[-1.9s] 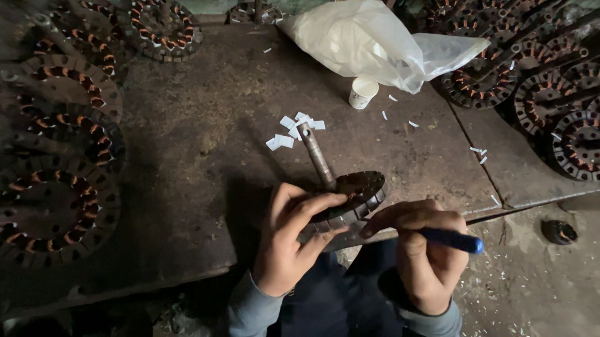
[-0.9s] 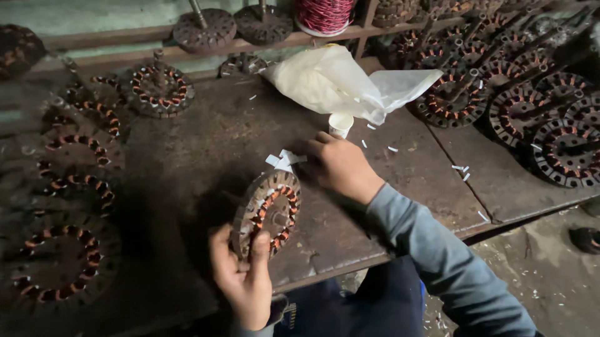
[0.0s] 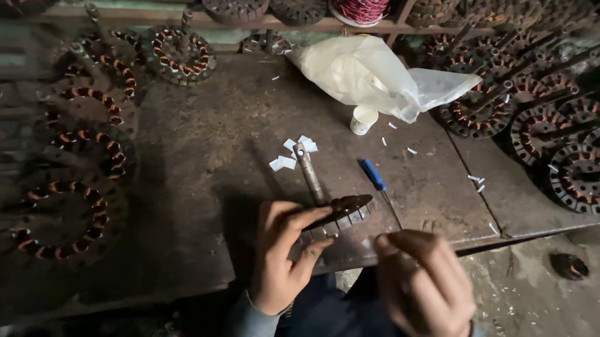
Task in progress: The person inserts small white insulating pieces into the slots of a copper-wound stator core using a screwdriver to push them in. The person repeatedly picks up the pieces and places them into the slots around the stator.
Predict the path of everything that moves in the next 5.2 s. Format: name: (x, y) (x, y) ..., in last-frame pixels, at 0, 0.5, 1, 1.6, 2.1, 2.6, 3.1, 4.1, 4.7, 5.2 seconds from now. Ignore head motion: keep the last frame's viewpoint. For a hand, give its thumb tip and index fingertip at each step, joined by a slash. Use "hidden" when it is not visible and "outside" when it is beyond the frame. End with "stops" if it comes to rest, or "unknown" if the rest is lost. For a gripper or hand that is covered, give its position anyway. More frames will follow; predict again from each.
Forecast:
copper-wound stator with metal shaft: (333, 217) (338, 220) (338, 219) (341, 222) (342, 221) (348, 212) (354, 211) (347, 216) (338, 250) (330, 243)
small white insulating piece: (332, 197) (349, 241) (348, 243) (355, 243) (351, 237) hidden hidden hidden hidden hidden
left hand: (329, 238)/(323, 208) (316, 246)/(329, 210) (325, 244)/(330, 211) (326, 248)/(334, 215) (333, 246)/(337, 214) (348, 229)/(353, 198) (354, 226)/(360, 196) (360, 238)/(347, 201) (356, 286)/(347, 252) (341, 279)/(351, 252)
right hand: (379, 240)/(392, 247) (362, 245)/(361, 239) (363, 257)/(362, 246) (366, 257)/(369, 243) (362, 251)/(363, 250) (374, 238)/(375, 231) (379, 236)/(386, 230) (379, 243)/(375, 226) (341, 283)/(370, 245) (335, 272)/(360, 240)

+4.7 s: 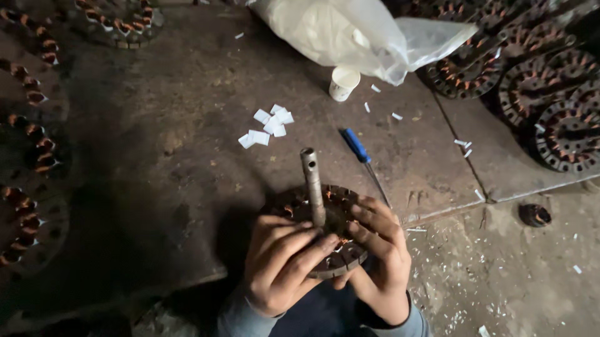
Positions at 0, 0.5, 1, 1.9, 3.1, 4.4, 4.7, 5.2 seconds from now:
copper-wound stator with metal shaft: (321, 232) (312, 224) (313, 225) (313, 224) (317, 223) (321, 201) (318, 193) (316, 189)
blue-handled screwdriver: (364, 159) (364, 159) (364, 159) (364, 159) (364, 159) (406, 236) (420, 220) (440, 217)
left hand: (342, 269)/(331, 236) (325, 262)/(335, 234) (326, 264)/(331, 235) (324, 266)/(321, 239) (294, 242)/(312, 222) (322, 213)/(326, 185) (324, 207)/(322, 175) (326, 203)/(315, 171)
right hand: (326, 264)/(355, 224) (319, 252)/(344, 218) (316, 254)/(342, 221) (330, 258)/(334, 223) (378, 198)/(384, 181) (385, 232)/(428, 217) (404, 207)/(435, 199) (465, 217)/(485, 203)

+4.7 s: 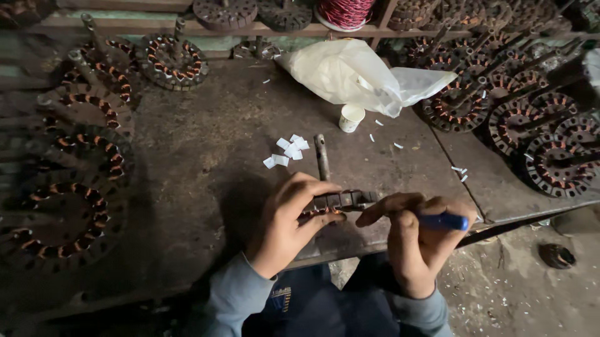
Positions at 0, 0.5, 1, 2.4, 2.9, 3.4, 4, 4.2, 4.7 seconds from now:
copper-wound stator with metal shaft: (330, 203) (328, 199) (327, 204) (287, 223) hidden hidden (308, 213) (320, 209) (328, 214)
blue-handled screwdriver: (412, 218) (429, 216) (400, 207) hidden hidden hidden (361, 172) stops
small white insulating piece: hidden hidden hidden hidden hidden (355, 161) (338, 226) (337, 219) hidden
left hand: (335, 217)/(333, 187) (336, 212)/(327, 184) (328, 215)/(327, 188) (287, 227)/(263, 207) unknown
right hand: (401, 212)/(427, 205) (452, 219)/(469, 208) (391, 212)/(412, 191) (302, 162)/(297, 140) (290, 143)/(297, 120) (362, 172)/(359, 159) (355, 235)/(356, 222) (355, 229)/(357, 219) (364, 235)/(366, 225)

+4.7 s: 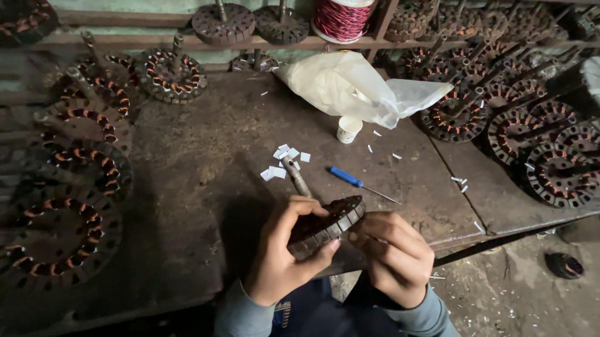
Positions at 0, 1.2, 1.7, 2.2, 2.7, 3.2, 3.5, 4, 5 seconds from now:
copper-wound stator with metal shaft: (325, 227) (333, 216) (324, 227) (335, 245) (332, 244) (330, 238) (320, 236) (333, 247) (336, 237)
left hand: (334, 242)/(320, 213) (339, 236)/(330, 203) (334, 243)/(319, 212) (340, 270)/(336, 236) (334, 263)/(332, 232) (329, 257)/(326, 226) (328, 243)/(318, 218) (335, 264)/(331, 239) (323, 253)/(321, 227)
right hand: (363, 249)/(364, 239) (347, 233)/(351, 222) (357, 246)/(356, 220) (339, 276)/(353, 235) (343, 284)/(349, 226) (344, 253)/(346, 224) (336, 246)/(338, 211) (337, 281)/(359, 237) (367, 229)/(371, 202)

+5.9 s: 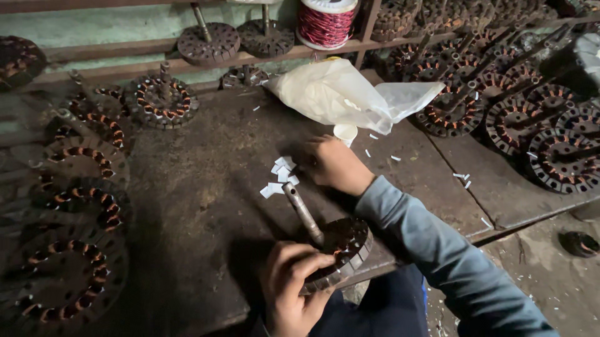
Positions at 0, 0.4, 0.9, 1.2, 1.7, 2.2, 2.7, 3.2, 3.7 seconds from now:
copper-wound stator with metal shaft: (333, 255) (335, 252) (336, 252) (332, 249) (329, 246) (320, 244) (326, 244) (326, 234) (328, 235)
small white insulating piece: (291, 163) (290, 167) (302, 193) (312, 214) (336, 268) (323, 263) (315, 261) (330, 254) (345, 246)
left hand: (339, 277)/(326, 253) (341, 279)/(333, 254) (338, 274)/(326, 249) (341, 267)/(319, 243) (334, 262)/(315, 237) (324, 264)/(314, 236) (325, 261)/(319, 232) (325, 254)/(321, 223) (336, 251)/(323, 224)
right hand: (305, 170)/(299, 153) (315, 174)/(296, 152) (321, 176)/(314, 154) (401, 230)/(401, 222) (360, 273)/(361, 264) (355, 283)/(349, 267) (352, 272)/(352, 266) (357, 266)/(352, 253) (369, 254)/(364, 243)

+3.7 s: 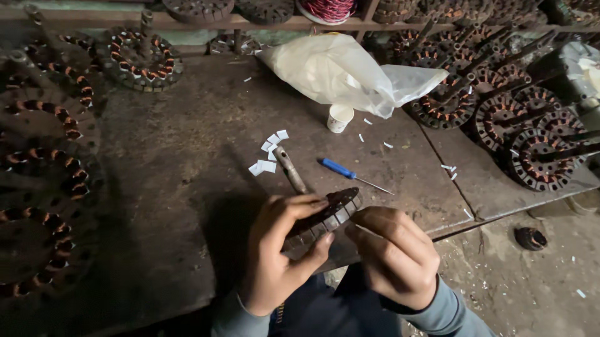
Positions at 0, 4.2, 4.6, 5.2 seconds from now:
copper-wound stator with metal shaft: (322, 217) hidden hidden (319, 254)

